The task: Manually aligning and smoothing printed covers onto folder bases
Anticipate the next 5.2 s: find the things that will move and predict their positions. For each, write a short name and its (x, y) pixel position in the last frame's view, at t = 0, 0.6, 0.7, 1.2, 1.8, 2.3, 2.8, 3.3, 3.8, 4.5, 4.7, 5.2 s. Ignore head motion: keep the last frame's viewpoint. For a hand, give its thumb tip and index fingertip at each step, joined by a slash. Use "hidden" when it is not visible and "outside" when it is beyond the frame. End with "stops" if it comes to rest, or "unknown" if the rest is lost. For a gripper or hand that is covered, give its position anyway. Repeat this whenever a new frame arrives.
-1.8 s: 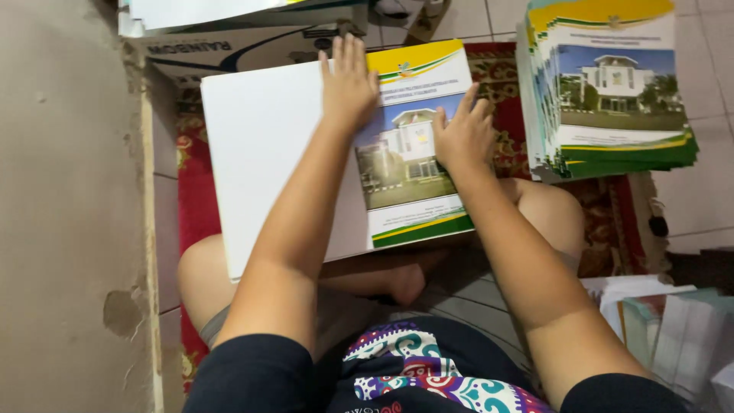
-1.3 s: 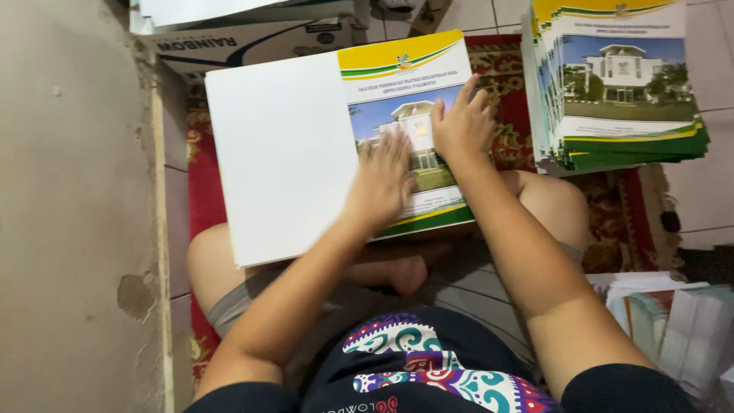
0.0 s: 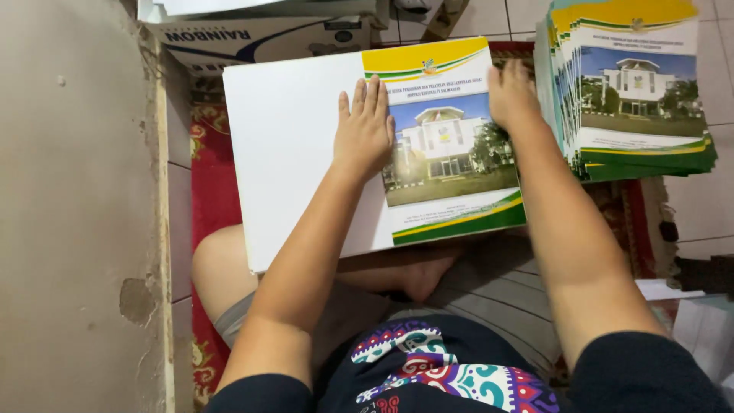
printed folder cover with white inside: (443, 141) (444, 144) (445, 145) (449, 145) (441, 119) (371, 158) (383, 157) stops
left hand: (392, 119)/(383, 85) (393, 168)/(384, 124) (395, 172)/(386, 127) (395, 170)/(384, 128) (379, 153)/(380, 122) (219, 164)/(250, 134) (334, 158)/(335, 122) (360, 140)/(354, 103) (363, 143)/(356, 104) (361, 144)/(355, 106) (358, 142)/(352, 102) (364, 134)/(353, 103)
right hand: (485, 67)/(510, 60) (500, 196)/(517, 168) (501, 194)/(520, 165) (517, 184)/(529, 152) (457, 178)/(448, 150) (382, 209)/(369, 179) (390, 215)/(368, 183) (376, 121)/(367, 92) (375, 142)/(367, 109) (361, 108)/(360, 73) (358, 73)/(361, 36) (425, 136)/(442, 104)

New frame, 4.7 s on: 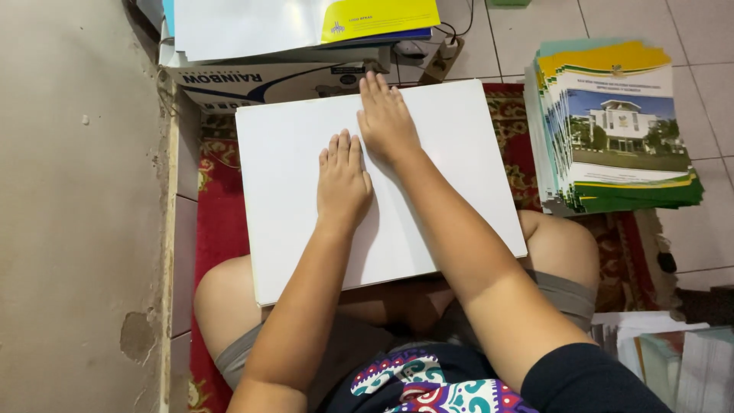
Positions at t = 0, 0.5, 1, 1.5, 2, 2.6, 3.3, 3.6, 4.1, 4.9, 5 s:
printed folder cover with white inside: (378, 189) (378, 185) (376, 182) (372, 184) (378, 179) (366, 186) (366, 180) stops
left hand: (359, 173)/(354, 137) (365, 166)/(355, 137) (405, 194)/(393, 163) (387, 94)/(370, 66) (414, 252)/(405, 217) (387, 89)/(371, 63) (419, 230)/(415, 196) (394, 176)/(443, 160) (431, 163)/(488, 146) (396, 148)/(404, 143) (398, 149)/(407, 144)
right hand: (359, 110)/(363, 78) (423, 167)/(438, 138) (431, 176)/(444, 146) (432, 172)/(446, 137) (431, 175)/(446, 139) (431, 170)/(447, 134) (428, 172)/(444, 140) (433, 215)/(425, 179) (467, 209)/(479, 167) (563, 188)/(584, 180) (564, 187)/(584, 179)

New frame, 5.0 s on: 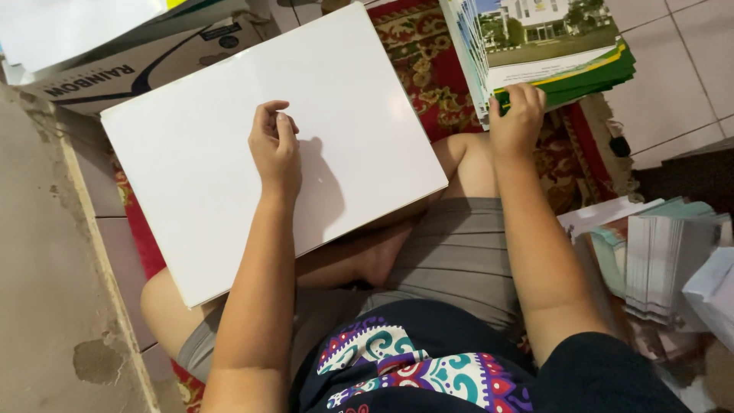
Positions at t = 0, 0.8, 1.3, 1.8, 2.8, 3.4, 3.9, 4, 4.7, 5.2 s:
printed folder cover with building photo: (546, 28) (370, 75) (338, 124) (343, 126) (344, 130) (353, 130) (351, 127) (348, 128) (346, 124) (341, 122)
left hand: (279, 116)/(288, 108) (269, 115)/(292, 116) (268, 154)/(270, 151) (270, 159)/(264, 139) (272, 136)/(264, 119) (281, 129)/(271, 97) (279, 126)/(269, 94) (279, 126)/(269, 95) (270, 132)/(251, 95) (308, 185)/(279, 155)
right hand: (491, 103)/(506, 89) (363, 156)/(360, 174) (418, 140)/(421, 120) (414, 144)/(418, 119) (316, 165)/(309, 127) (324, 296)/(297, 293) (457, 150)/(483, 123) (417, 143)/(429, 104) (347, 163)/(354, 121) (305, 187)/(279, 159)

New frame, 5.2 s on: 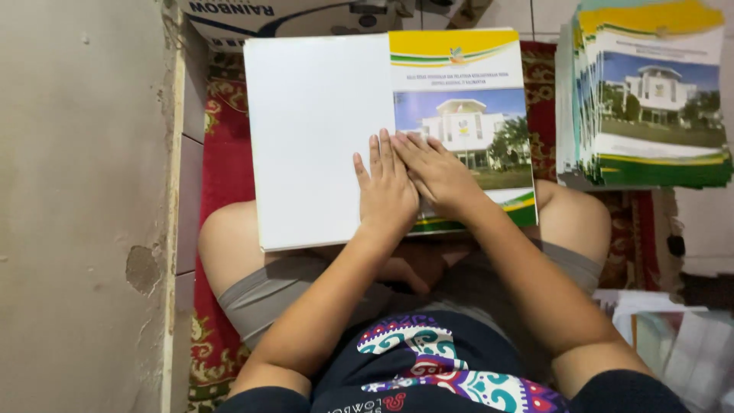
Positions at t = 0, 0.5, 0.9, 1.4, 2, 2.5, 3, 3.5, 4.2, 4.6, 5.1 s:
left hand: (410, 177)/(395, 140) (406, 172)/(390, 138) (408, 177)/(394, 141) (408, 184)/(400, 141) (408, 179)/(401, 139) (435, 192)/(433, 156) (448, 180)/(437, 142) (440, 176)/(423, 137) unknown
right hand: (408, 178)/(395, 144) (430, 58)/(437, 10) (551, 37)/(573, 25) (487, 157)/(524, 133) (489, 154)/(523, 129) (489, 154)/(523, 129) (489, 155)/(523, 129) (489, 154)/(523, 130) (480, 156)/(509, 126) stops

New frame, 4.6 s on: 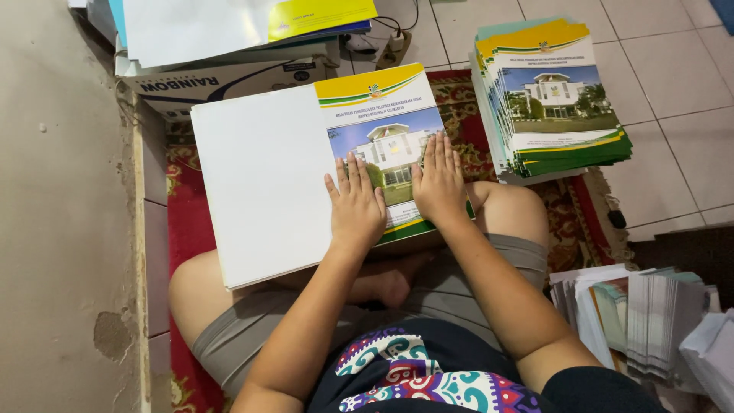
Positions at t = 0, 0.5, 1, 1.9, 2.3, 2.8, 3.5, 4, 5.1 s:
right hand: (412, 168)/(431, 138) (413, 167)/(431, 138) (412, 168)/(431, 138) (413, 167)/(431, 137) (409, 155)/(438, 128) (414, 157)/(451, 127) (420, 164)/(447, 140) stops

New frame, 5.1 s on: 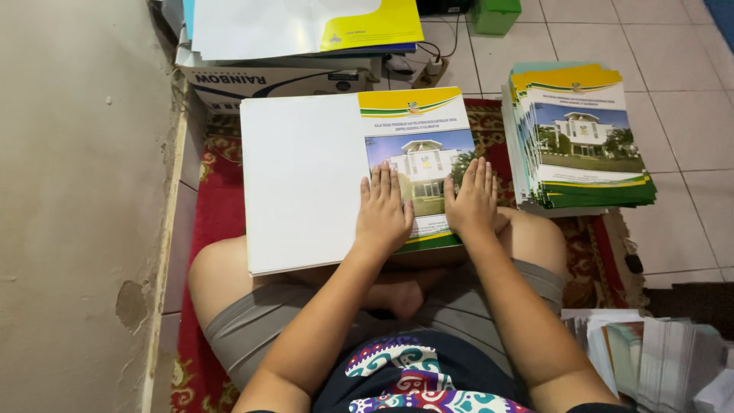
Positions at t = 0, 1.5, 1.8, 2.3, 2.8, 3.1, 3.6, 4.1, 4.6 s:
left hand: (412, 204)/(394, 172) (408, 200)/(393, 168) (403, 143)/(387, 115) (401, 142)/(389, 115) (401, 168)/(384, 141) stops
right hand: (445, 180)/(474, 162) (423, 186)/(436, 156) (422, 187)/(436, 157) (422, 187)/(437, 156) (425, 190)/(437, 160) (414, 174)/(426, 147) (491, 89)/(498, 98) (512, 222)/(521, 218) (432, 187)/(434, 160)

